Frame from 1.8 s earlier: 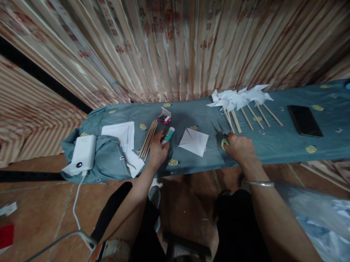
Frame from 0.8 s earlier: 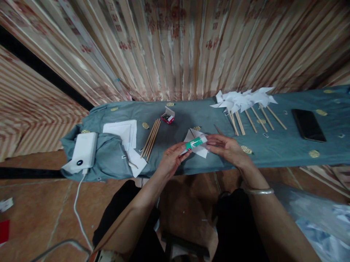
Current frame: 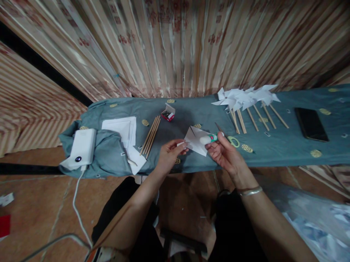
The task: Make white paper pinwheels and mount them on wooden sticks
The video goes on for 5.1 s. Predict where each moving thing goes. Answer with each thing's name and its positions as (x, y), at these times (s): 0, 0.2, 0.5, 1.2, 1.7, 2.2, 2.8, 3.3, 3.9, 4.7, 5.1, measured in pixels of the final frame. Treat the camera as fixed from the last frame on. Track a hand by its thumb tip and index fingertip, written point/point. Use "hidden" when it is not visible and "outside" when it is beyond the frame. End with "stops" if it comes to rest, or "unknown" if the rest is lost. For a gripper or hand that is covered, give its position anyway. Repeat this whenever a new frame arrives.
green and white glue stick: (211, 138) (211, 139) (213, 138) (215, 131) (207, 132) (207, 133) (210, 136) (206, 135) stops
white glue stick cap: (181, 145) (174, 141) (172, 138) (168, 131) stops
left hand: (187, 144)/(186, 142) (179, 144)/(181, 138) (179, 144)/(182, 134) (206, 146)/(200, 134) (202, 138)/(200, 133) (203, 139)/(201, 133) (203, 157)/(202, 146) stops
right hand: (217, 133)/(212, 139) (216, 134)/(212, 139) (217, 134)/(213, 137) (220, 125)/(212, 131) (219, 122)/(205, 128) (213, 127)/(205, 131) (203, 139)/(206, 134) (200, 139)/(203, 134) (199, 139)/(201, 134) stops

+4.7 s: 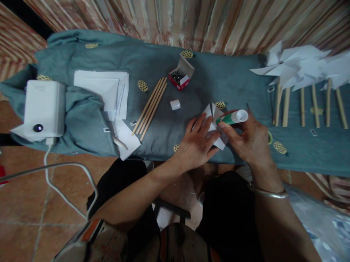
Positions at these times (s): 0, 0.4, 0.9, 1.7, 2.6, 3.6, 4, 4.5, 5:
green and white glue stick: (230, 118) (230, 119) (230, 121) (234, 123) (232, 119) (248, 120) (252, 127) (250, 128) (243, 130)
white glue stick cap: (175, 105) (175, 105) (175, 105) (175, 105) (175, 105) (175, 105) (175, 105) (175, 106) (208, 125)
left hand: (217, 149)/(219, 134) (217, 149)/(220, 134) (217, 149)/(219, 136) (217, 149)/(220, 136) (218, 149)/(220, 136) (217, 150)/(220, 136) (216, 144)/(218, 127) (177, 111)/(179, 101) (210, 131)/(212, 120)
right hand: (220, 124)/(223, 117) (219, 125)/(222, 118) (219, 127)/(222, 121) (222, 129)/(226, 123) (220, 125)/(225, 119) (243, 119)/(238, 121) (258, 123)/(248, 124) (261, 125)/(250, 125) (253, 130)/(246, 127)

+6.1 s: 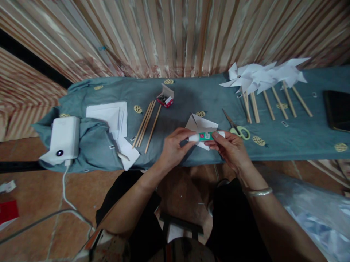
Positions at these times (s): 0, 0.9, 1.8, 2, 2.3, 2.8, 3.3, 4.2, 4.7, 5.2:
green and white glue stick: (207, 136) (170, 124) stops
white glue stick cap: (193, 138) (160, 129) stops
left hand: (196, 142)/(197, 135) (190, 144)/(192, 136) (199, 151)/(202, 150) (198, 152)/(202, 151) (200, 153)/(203, 148) (200, 153)/(204, 149) (199, 151)/(203, 148) stops
right hand: (212, 135)/(210, 136) (215, 147)/(207, 140) (209, 148)/(208, 147) (207, 147)/(207, 148) (207, 146)/(206, 148) (205, 145)/(205, 147) (205, 145)/(205, 147) (207, 146)/(199, 141) (208, 148)/(197, 139) (217, 135)/(214, 126)

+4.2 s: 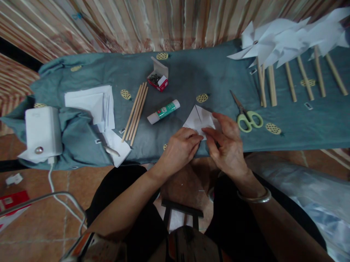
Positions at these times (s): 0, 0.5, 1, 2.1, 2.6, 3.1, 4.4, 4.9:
white paper square with diagonal cuts: (201, 124) (201, 124) (202, 126) (203, 134) (201, 133) stops
left hand: (200, 142)/(204, 140) (200, 142)/(203, 141) (198, 141)/(201, 140) (200, 153)/(201, 150) (201, 155)/(202, 152) stops
right hand: (210, 137)/(200, 131) (210, 139)/(197, 130) (222, 124)/(218, 112) (219, 150)/(216, 145) (210, 143)/(208, 144) (207, 140)/(205, 141) (206, 141)/(202, 139) (206, 148)/(196, 141)

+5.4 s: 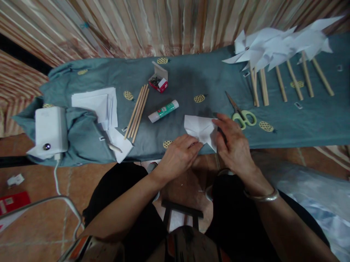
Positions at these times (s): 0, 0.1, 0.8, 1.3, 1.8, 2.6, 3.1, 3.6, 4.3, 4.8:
white paper square with diagonal cuts: (200, 131) (200, 131) (196, 130) (195, 129) (195, 128) (196, 131) (193, 131) stops
left hand: (199, 151)/(202, 146) (199, 150)/(202, 146) (186, 137)/(192, 133) (198, 146)/(197, 144) (196, 145)/(194, 145) (194, 147)/(197, 145) (195, 148)/(198, 142) (194, 149)/(199, 141) stops
right hand: (217, 134)/(208, 123) (215, 130)/(210, 118) (215, 135)/(213, 128) (221, 135)/(215, 131) (210, 145)/(203, 132) (209, 144)/(206, 141) (203, 138)/(203, 138) (200, 135)/(199, 137) stops

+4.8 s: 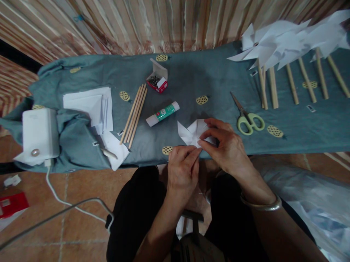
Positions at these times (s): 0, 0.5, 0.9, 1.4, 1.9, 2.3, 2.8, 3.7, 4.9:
white paper square with diagonal cuts: (195, 135) (194, 135) (195, 135) (195, 135) (196, 135) (198, 136) (201, 136) (209, 138) (207, 136)
left hand: (197, 156)/(203, 150) (198, 157)/(203, 150) (198, 157)/(203, 151) (198, 157)/(202, 151) (196, 155)/(201, 150) (195, 155)/(200, 149) (202, 156)/(204, 149) (209, 154)/(212, 152) (209, 155)/(216, 153)
right hand: (201, 141)/(201, 141) (202, 141)/(200, 142) (202, 141)/(197, 140) (202, 148)/(193, 143) (214, 142)/(201, 133) (210, 126)/(205, 114) (224, 135)/(224, 125) (235, 149)/(230, 145) (217, 144)/(215, 144)

